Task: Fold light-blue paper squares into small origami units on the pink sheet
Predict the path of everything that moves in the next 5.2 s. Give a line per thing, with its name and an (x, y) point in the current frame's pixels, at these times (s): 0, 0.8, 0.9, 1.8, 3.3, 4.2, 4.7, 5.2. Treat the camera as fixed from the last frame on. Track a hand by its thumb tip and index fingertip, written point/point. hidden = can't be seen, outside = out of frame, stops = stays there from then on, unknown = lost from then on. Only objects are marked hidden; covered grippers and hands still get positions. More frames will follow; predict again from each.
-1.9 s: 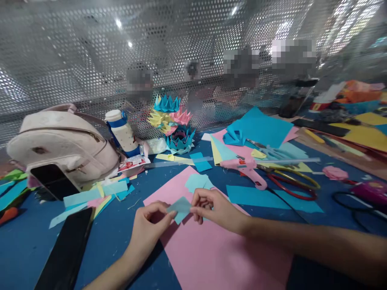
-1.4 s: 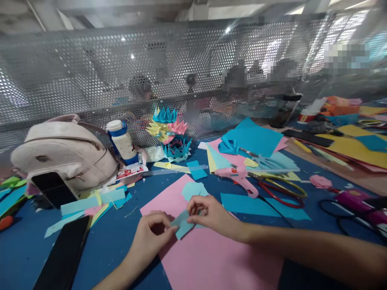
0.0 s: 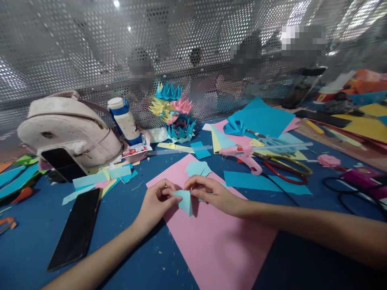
left hand: (182, 196)/(175, 194) (180, 193)/(174, 199) (180, 192)/(176, 196) (184, 200)/(181, 195) (183, 198)/(182, 201) (186, 198)/(182, 201) (184, 196)/(179, 199) (180, 192)/(175, 195)
right hand: (190, 190)/(185, 190) (193, 198)/(197, 211) (193, 190)/(194, 208) (189, 202)/(186, 189) (190, 193)/(195, 194) (192, 188)/(198, 195) (190, 196)/(200, 203) (191, 199)/(200, 205)

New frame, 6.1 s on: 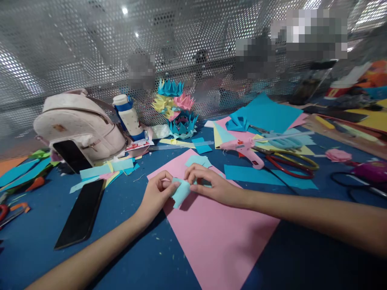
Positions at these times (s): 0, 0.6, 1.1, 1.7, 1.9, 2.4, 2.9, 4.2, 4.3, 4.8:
light-blue paper piece: (181, 192) (185, 199) (190, 200) (190, 202) (191, 203) (190, 200) (188, 188) (182, 180) stops
left hand: (181, 182)/(173, 186) (187, 193)/(184, 186) (186, 192)/(186, 193) (186, 192)/(188, 194) (187, 192)/(188, 194) (187, 191)/(181, 197) (186, 191)/(178, 195) (182, 182)/(174, 191) stops
right hand: (189, 186)/(190, 188) (189, 191)/(192, 193) (189, 193)/(189, 194) (190, 196)/(194, 198) (190, 194)/(194, 197) (189, 189)/(193, 191) (189, 182)/(195, 185) (191, 179)/(197, 182) stops

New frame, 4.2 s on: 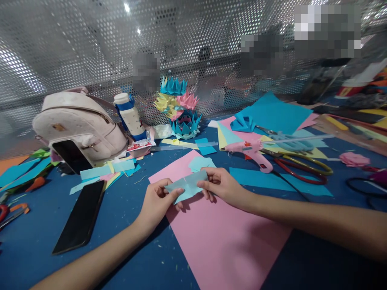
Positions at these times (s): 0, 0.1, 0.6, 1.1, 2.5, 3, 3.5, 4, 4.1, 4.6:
light-blue paper piece: (186, 185) (186, 185) (187, 185) (187, 185) (187, 182) (188, 181) (194, 191) (190, 191) (192, 195) (193, 205)
left hand: (186, 187)/(178, 197) (186, 187)/(177, 197) (185, 187)/(177, 198) (189, 189)/(181, 195) (188, 189)/(181, 195) (188, 188)/(183, 193) (200, 210)/(199, 201) (182, 185)/(178, 186) (187, 190)/(182, 183) (190, 196)/(191, 195)
right hand: (195, 184)/(202, 187) (195, 184)/(202, 187) (195, 184)/(202, 187) (195, 183)/(201, 185) (195, 181)/(203, 182) (196, 182)/(198, 183) (196, 184)/(202, 190) (194, 185)/(196, 190) (194, 185)/(197, 193) (195, 197)/(194, 199)

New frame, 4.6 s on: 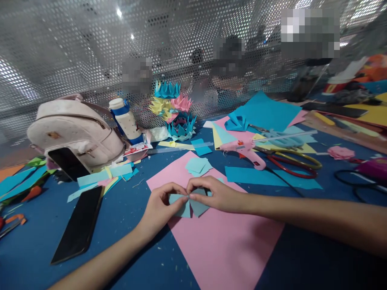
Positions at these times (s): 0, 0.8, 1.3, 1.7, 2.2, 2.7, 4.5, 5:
light-blue paper piece: (189, 205) (193, 209) (193, 207) (194, 207) (191, 203) (190, 194) hidden hidden
light-blue paper piece: hidden hidden hidden hidden hidden hidden (202, 185) (204, 194)
left hand: (186, 197)/(187, 196) (189, 197)/(190, 198) (188, 198)/(188, 199) (189, 198)/(190, 203) (186, 191)/(184, 196) (184, 187)/(182, 172) unknown
right hand: (191, 197)/(191, 199) (193, 201)/(197, 203) (192, 197)/(193, 200) (191, 197)/(195, 201) (189, 192)/(195, 195) (192, 192)/(183, 182) (204, 187)/(209, 178) (211, 202)/(205, 187)

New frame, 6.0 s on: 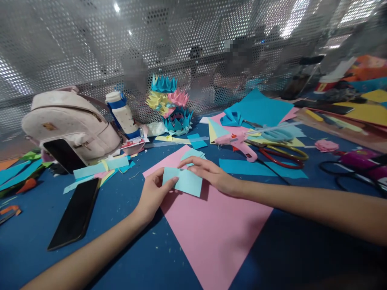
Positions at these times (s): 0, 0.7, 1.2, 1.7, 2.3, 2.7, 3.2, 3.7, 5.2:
left hand: (180, 177)/(179, 176) (179, 176)/(186, 180) (185, 187)/(179, 183) (184, 183)/(177, 182) (185, 184)/(178, 183) (184, 183)/(177, 184) (184, 185)/(179, 186) (184, 186)/(180, 187) (179, 182)/(174, 182)
right hand: (189, 170)/(180, 171) (185, 179)/(192, 181) (184, 181)/(183, 175) (185, 184)/(187, 182) (184, 183)/(186, 182) (184, 181)/(190, 181) (185, 178)/(191, 180) (186, 175)/(191, 179) (185, 185)/(197, 189)

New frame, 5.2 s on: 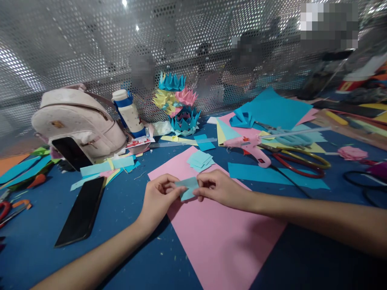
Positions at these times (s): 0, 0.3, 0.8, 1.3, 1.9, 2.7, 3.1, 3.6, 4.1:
light-blue paper piece: (187, 186) (187, 187) (187, 187) (189, 189) (191, 191) (190, 194) (192, 195) (185, 201) (184, 199)
left hand: (186, 187)/(180, 187) (185, 187)/(180, 187) (186, 188)/(181, 189) (187, 189)/(182, 190) (190, 191)/(183, 194) (190, 188)/(183, 186) (188, 185)/(181, 186) (188, 192)/(188, 188) (191, 193)/(189, 185)
right hand: (192, 191)/(205, 196) (192, 192)/(199, 193) (193, 191)/(201, 195) (193, 186)/(203, 197) (193, 183)/(201, 191) (197, 183)/(191, 185) (194, 187)/(196, 190) (200, 184)/(197, 197) (193, 201)/(196, 200)

